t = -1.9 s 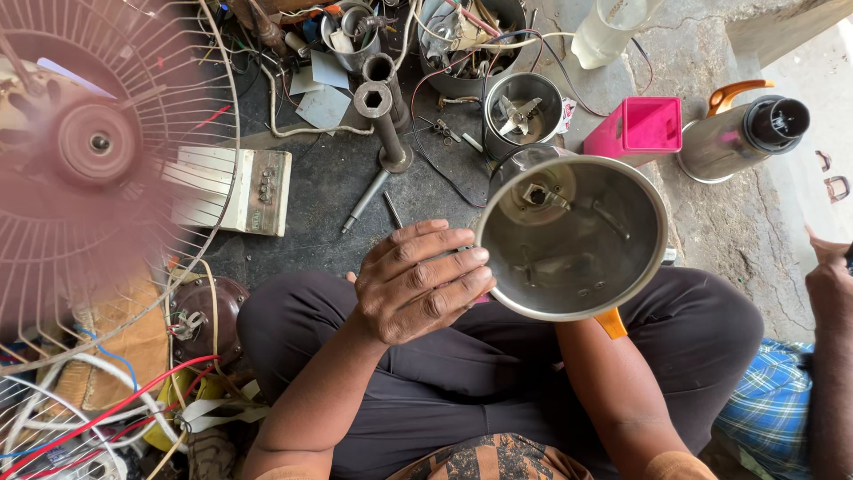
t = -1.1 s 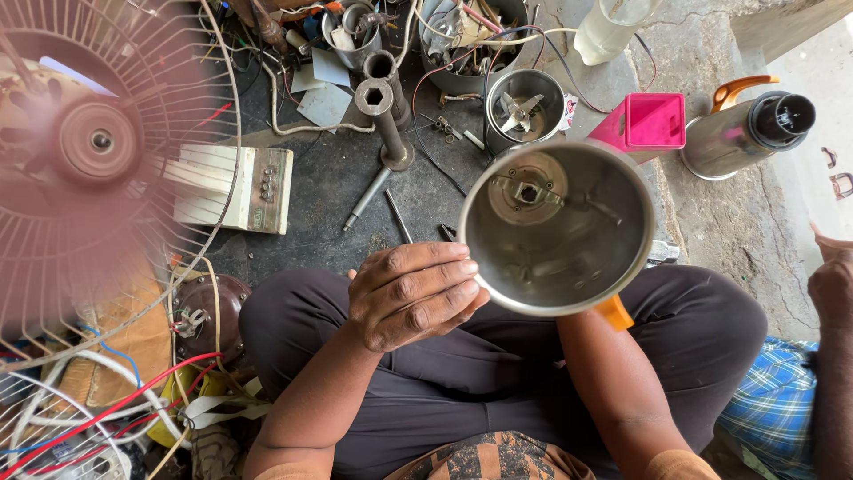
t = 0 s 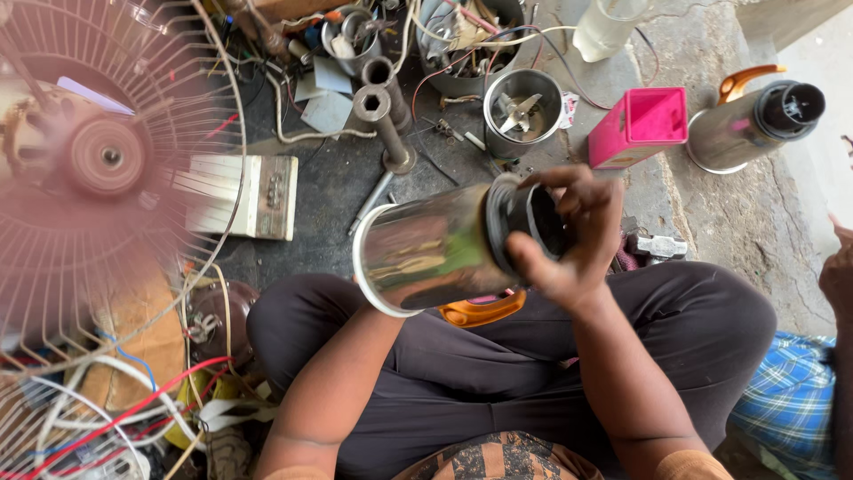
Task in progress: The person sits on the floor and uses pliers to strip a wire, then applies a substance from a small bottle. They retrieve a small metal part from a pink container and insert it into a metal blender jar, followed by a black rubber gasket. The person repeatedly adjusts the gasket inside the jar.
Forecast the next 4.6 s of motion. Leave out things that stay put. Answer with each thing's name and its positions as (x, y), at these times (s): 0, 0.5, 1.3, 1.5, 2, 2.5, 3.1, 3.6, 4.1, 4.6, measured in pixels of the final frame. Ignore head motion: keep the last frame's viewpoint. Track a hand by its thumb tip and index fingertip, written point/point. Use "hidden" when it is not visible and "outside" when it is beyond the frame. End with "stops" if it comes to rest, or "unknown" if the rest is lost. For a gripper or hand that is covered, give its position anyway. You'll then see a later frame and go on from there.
steel blender jar with orange handle: (453, 247) (460, 267) (513, 229) (575, 202) (456, 233) stops
metal blender blade with shaft: hidden hidden hidden (418, 174) (419, 170) (435, 166) (451, 170) (463, 187) (476, 196) (470, 185)
small metal washer: hidden hidden hidden hidden hidden hidden hidden (493, 177) (488, 194) hidden
left hand: (505, 262)/(501, 240) (490, 264)/(486, 246) (469, 227)/(469, 208) (417, 181)/(416, 163) (417, 186)/(415, 158) (427, 178)/(431, 160) (442, 183)/(447, 166) (455, 188)/(464, 178) (467, 200)/(472, 184) (454, 200)/(458, 178)
right hand: (508, 245)/(569, 202) (451, 293)/(594, 218) (613, 195)/(630, 149) (659, 173)/(682, 139) (436, 235)/(452, 194) (465, 205)/(476, 175) (530, 206)/(529, 201) (507, 174)/(517, 175) (494, 202)/(500, 185) (486, 192)/(498, 153)

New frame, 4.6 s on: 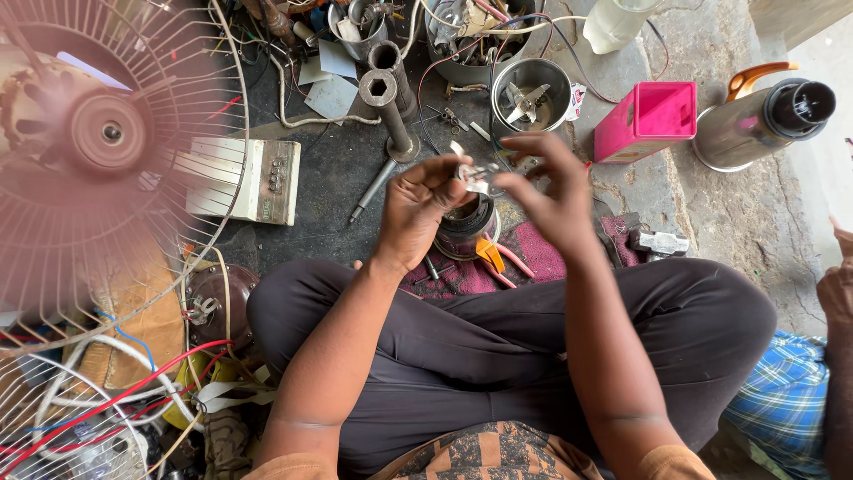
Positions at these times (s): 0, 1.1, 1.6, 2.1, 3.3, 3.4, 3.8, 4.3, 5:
steel blender jar with orange handle: (465, 228) (517, 212) (481, 225) (476, 223) (469, 276) (461, 274) (450, 261) (395, 216) (398, 225)
metal blender blade with shaft: (476, 175) (500, 223) hidden hidden hidden hidden hidden hidden hidden
left hand: (460, 189)/(464, 167) (492, 235)/(481, 215) (471, 217)/(473, 221) (473, 214)/(474, 211) (500, 247)/(511, 227) (487, 245)/(497, 224) (470, 243)/(484, 217) (398, 240)/(419, 220) (382, 201)/(407, 184)
right hand: (492, 182)/(505, 143) (566, 148)/(535, 144) (536, 147)/(514, 154) (529, 149)/(502, 158) (497, 268)/(545, 201) (485, 273)/(538, 205) (475, 285)/(531, 189) (529, 212)/(541, 203) (521, 206)/(519, 203)

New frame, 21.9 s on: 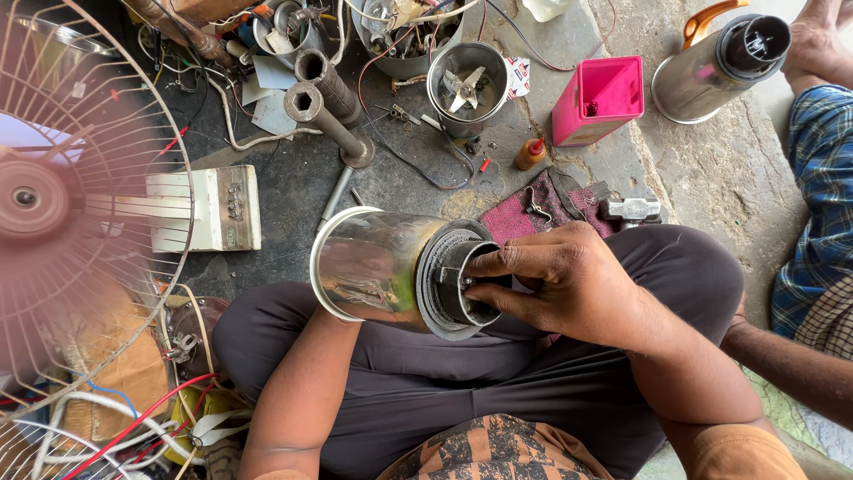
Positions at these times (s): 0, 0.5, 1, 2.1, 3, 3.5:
right hand: (479, 301)/(473, 274) (480, 304)/(471, 274) (483, 302)/(474, 274) (480, 306)/(475, 280) (481, 303)/(478, 274) (496, 301)/(491, 274)

